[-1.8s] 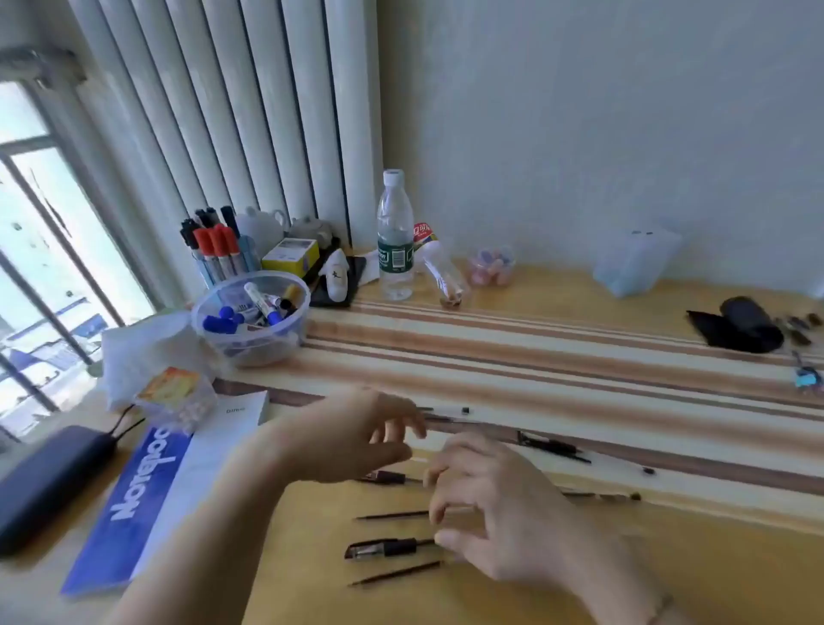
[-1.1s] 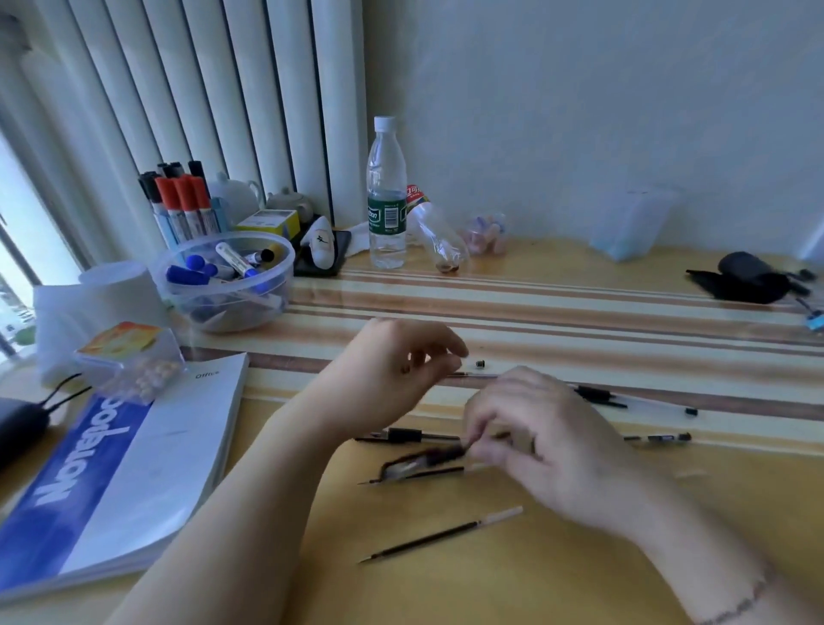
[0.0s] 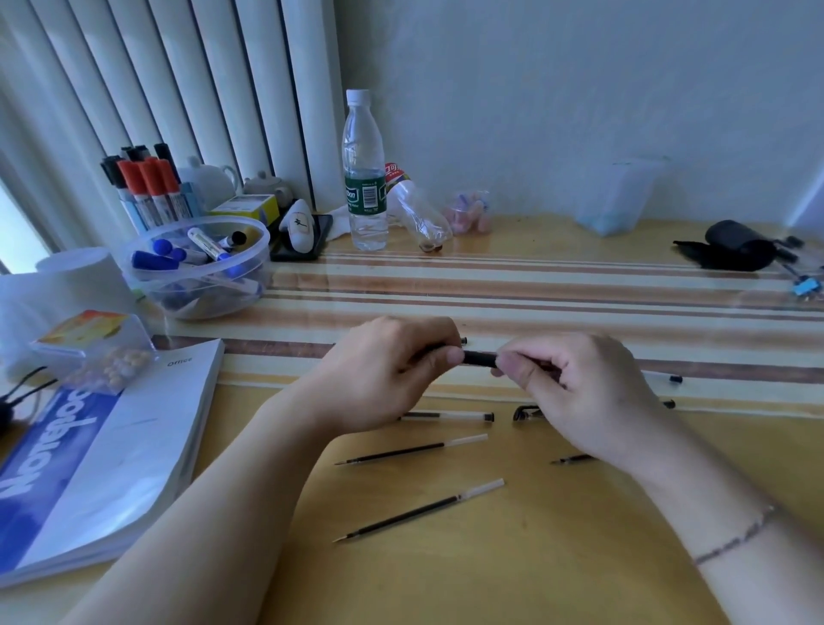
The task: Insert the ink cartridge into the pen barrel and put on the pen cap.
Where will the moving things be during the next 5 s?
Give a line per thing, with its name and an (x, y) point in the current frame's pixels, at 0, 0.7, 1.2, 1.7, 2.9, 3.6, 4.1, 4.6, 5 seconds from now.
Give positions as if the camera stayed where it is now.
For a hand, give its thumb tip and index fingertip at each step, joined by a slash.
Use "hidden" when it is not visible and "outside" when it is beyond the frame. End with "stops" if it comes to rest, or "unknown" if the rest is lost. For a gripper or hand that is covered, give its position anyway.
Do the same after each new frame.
clear pen barrel with black grip: (505, 362) (513, 353) (604, 315) (505, 417) (542, 336) (499, 337) (500, 344) (510, 336) (514, 351)
black ink cartridge: hidden hidden (457, 308) (419, 454) (421, 483) stops
black ink cartridge: (421, 512) (421, 512) (421, 512) (421, 512) (476, 315) (419, 278) (432, 282) (483, 314) (481, 334)
silver pen tip cone: hidden (446, 334) hidden hidden hidden hidden hidden (448, 310) (459, 324)
left hand: (463, 349)/(447, 368) (455, 312)/(442, 357) (397, 286)/(399, 313) (335, 257)/(340, 283) (472, 326)/(486, 334) (414, 276)/(429, 276) (428, 283)/(445, 288) (461, 322)/(453, 313) (476, 339)/(467, 326)
right hand: (501, 352)/(490, 374) (484, 360)/(510, 352) (553, 305)/(544, 321) (459, 446)/(456, 443) (500, 345)/(503, 376) (503, 344)/(471, 315) (503, 347)/(471, 319) (505, 344)/(499, 337) (493, 358)/(497, 345)

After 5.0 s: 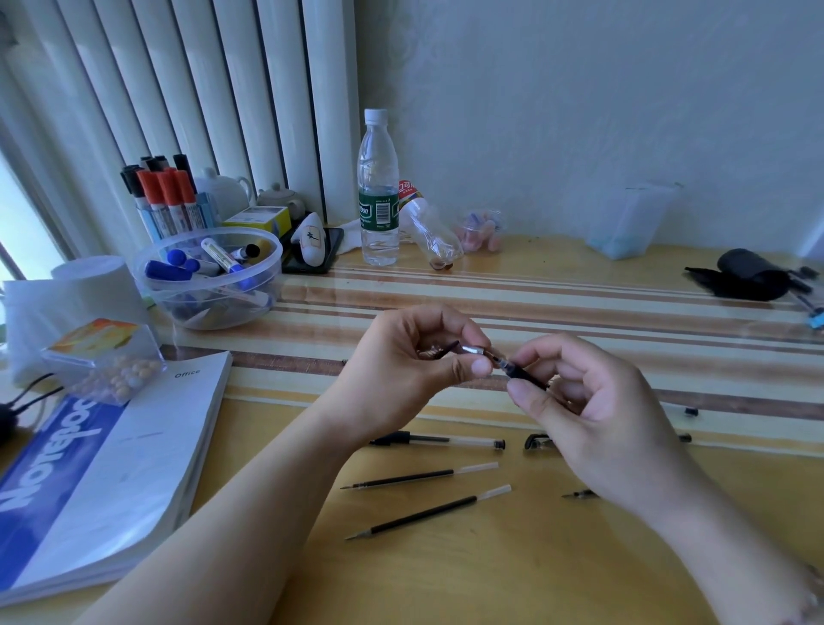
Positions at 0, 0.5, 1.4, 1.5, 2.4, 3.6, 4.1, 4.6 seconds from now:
clear pen barrel with black grip: (530, 380) (531, 383) (530, 389) (520, 396) (548, 368) (533, 380) (455, 508) hidden
pen cap with black clip: (444, 349) (441, 363) (431, 378) (434, 382) (444, 349) (484, 375) (373, 524) hidden
silver pen tip cone: (474, 349) (478, 366) hidden hidden (491, 358) hidden hidden hidden
left hand: (491, 365)/(482, 351) (495, 384)/(484, 372) (484, 382)/(468, 398) (487, 386)/(469, 401) (438, 348)/(457, 302) (497, 354)/(516, 336) (370, 254)/(405, 287) (408, 280)/(425, 308)
right hand: (508, 385)/(512, 373) (515, 391)/(506, 385) (514, 404)/(529, 403) (517, 404)/(530, 413) (547, 374)/(539, 372) (528, 379)/(525, 375) (426, 540)/(429, 505) unknown

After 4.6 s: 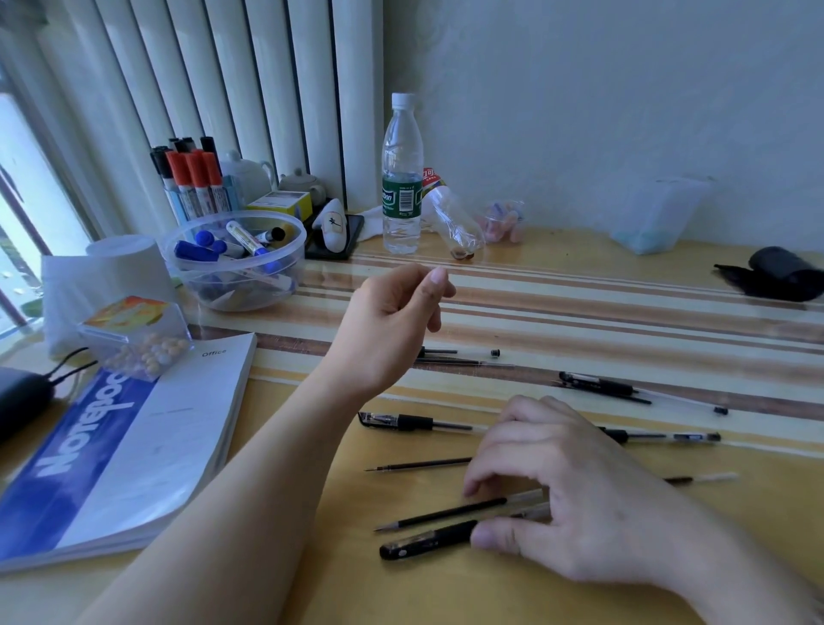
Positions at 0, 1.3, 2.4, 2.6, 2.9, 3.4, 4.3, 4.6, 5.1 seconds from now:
clear pen barrel with black grip: (451, 425) (526, 396) (544, 371) (543, 366) (544, 366) (548, 370) (663, 344) (601, 371) (525, 428)
pen cap with black clip: (379, 420) hidden hidden hidden hidden (455, 348) (404, 305) (384, 290) (377, 281)
black ink cartridge: hidden hidden hidden hidden hidden hidden (489, 324) (519, 354) (440, 448)
left hand: (438, 266)/(453, 296) (506, 392)/(519, 392) (498, 342)/(467, 373) (496, 337)/(460, 373) (496, 330)/(448, 369) (509, 329)/(462, 381) (447, 300)/(424, 339) (429, 273)/(428, 314) (422, 255)/(425, 295)

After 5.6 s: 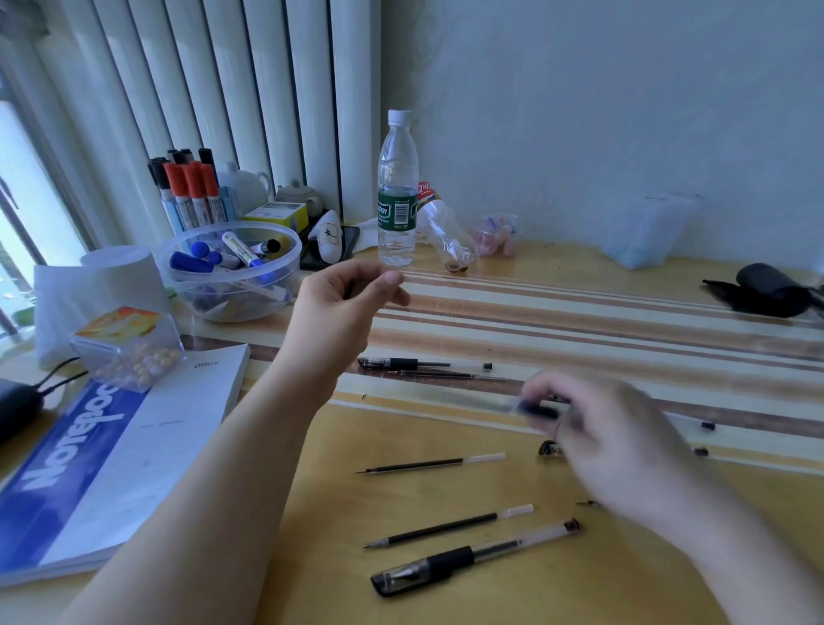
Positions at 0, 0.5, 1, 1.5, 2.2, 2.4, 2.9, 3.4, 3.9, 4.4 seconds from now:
clear pen barrel with black grip: (547, 414) (566, 342) (545, 375) (534, 391) (537, 387) (542, 371) (553, 385) (555, 394) (551, 399) (549, 400)
pen cap with black clip: (357, 287) hidden hidden hidden hidden (445, 345) (450, 352) (456, 359) (453, 356) (457, 365)
black ink cartridge: (452, 394) (465, 320) (461, 316) (469, 325) (485, 339) (525, 332) hidden hidden hidden hidden
silver pen tip cone: hidden hidden hidden hidden hidden (485, 352) (495, 355) (499, 375) stops
left hand: (392, 274)/(402, 284) (457, 315)/(475, 329) (450, 309)/(464, 315) (466, 321)/(483, 333) (492, 347)/(497, 352) (506, 363)/(503, 342) (502, 366)/(494, 357) (523, 389)/(509, 374) (515, 388)/(502, 375) (509, 391)/(499, 393)
right hand: (535, 414)/(520, 422) (573, 344)/(536, 369) (529, 386)/(503, 347) (517, 399)/(492, 361) (525, 395)/(501, 374) (536, 382)/(515, 371) (529, 388)/(516, 356) (526, 404)/(533, 390) (523, 402)/(533, 398) (526, 405)/(532, 412)

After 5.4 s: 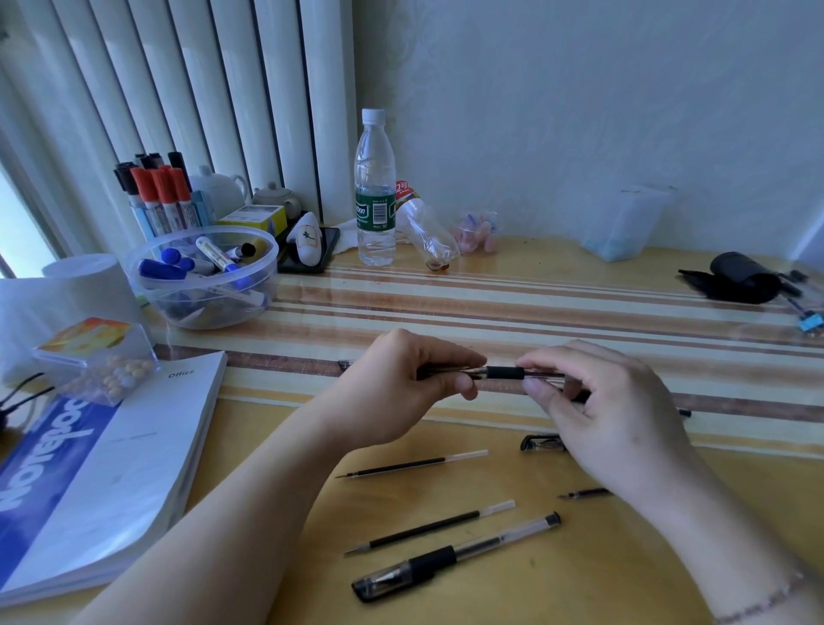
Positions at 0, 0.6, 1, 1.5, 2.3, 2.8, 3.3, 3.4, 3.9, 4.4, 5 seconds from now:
clear pen barrel with black grip: (534, 375) (528, 384) (456, 454) (464, 463) stops
clear pen barrel with black grip: (665, 441) (665, 441) (665, 441) (665, 441) (568, 393) (535, 411) (540, 399) (539, 393) (547, 390) (538, 406) (546, 398)
pen cap with black clip: (444, 372) (461, 377) (390, 473) stops
pen cap with black clip: (541, 443) (541, 443) (541, 443) (541, 443) (511, 380) (486, 399) (462, 382) (460, 378) (445, 384) (446, 374) (445, 375)
left hand: (467, 372)/(484, 366) (481, 379)/(512, 329) (428, 287)/(435, 293) (464, 373)/(465, 380) (504, 405)/(506, 341) (498, 404)/(500, 400) (491, 381)/(485, 395) (492, 375)/(479, 396) (492, 367)/(448, 402) (498, 364)/(473, 400) (494, 368)/(473, 408)
right hand: (527, 383)/(517, 363) (525, 386)/(511, 377) (444, 463)/(437, 453) (571, 425)/(580, 418) (556, 392)/(547, 387) (500, 404)/(491, 417) (521, 388)/(511, 415) (521, 385)/(503, 396) (512, 397)/(502, 385) (492, 423)/(516, 405) (500, 414)/(535, 396)

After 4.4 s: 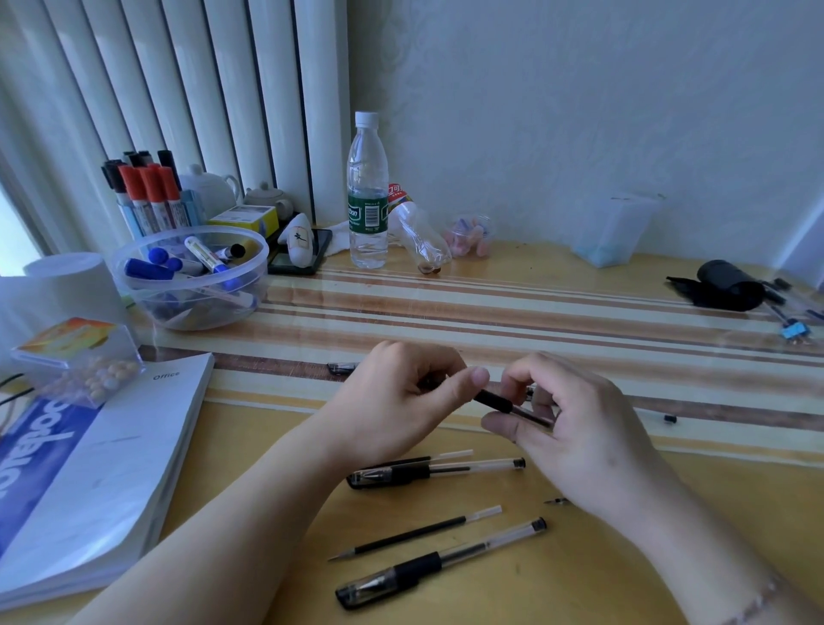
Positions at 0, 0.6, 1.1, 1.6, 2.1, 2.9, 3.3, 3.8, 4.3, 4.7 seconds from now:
clear pen barrel with black grip: (523, 412) (531, 405) (623, 348) (627, 406) (648, 392) (633, 398) (560, 378) (527, 365) (511, 381) (510, 376)
pen cap with black clip: (431, 380) (429, 381) (405, 349) (399, 344) (412, 358) (415, 363) (431, 366) (392, 321) (393, 325) (433, 364)
black ink cartridge: hidden hidden (491, 359) (581, 429) (538, 459) stops
black ink cartridge: (581, 409) (581, 409) (581, 409) (581, 409) (581, 409) (585, 415) (486, 352) (445, 323) (441, 328) (489, 349)
left hand: (485, 369)/(461, 405) (482, 373)/(461, 413) (448, 334)/(434, 374) (448, 325)/(440, 362) (462, 347)/(449, 378) (467, 353)/(453, 383) (469, 368)/(477, 371) (427, 316)/(444, 323) (429, 316)/(445, 321) (478, 373)/(486, 359)
right hand: (479, 428)/(503, 410) (487, 419)/(522, 402) (566, 358)/(577, 347) (577, 430)/(585, 420) (611, 410)/(623, 415) (620, 416)/(621, 428) (519, 383)/(516, 396) (535, 352)/(506, 359) (516, 382)/(492, 364) (499, 385)/(479, 367)

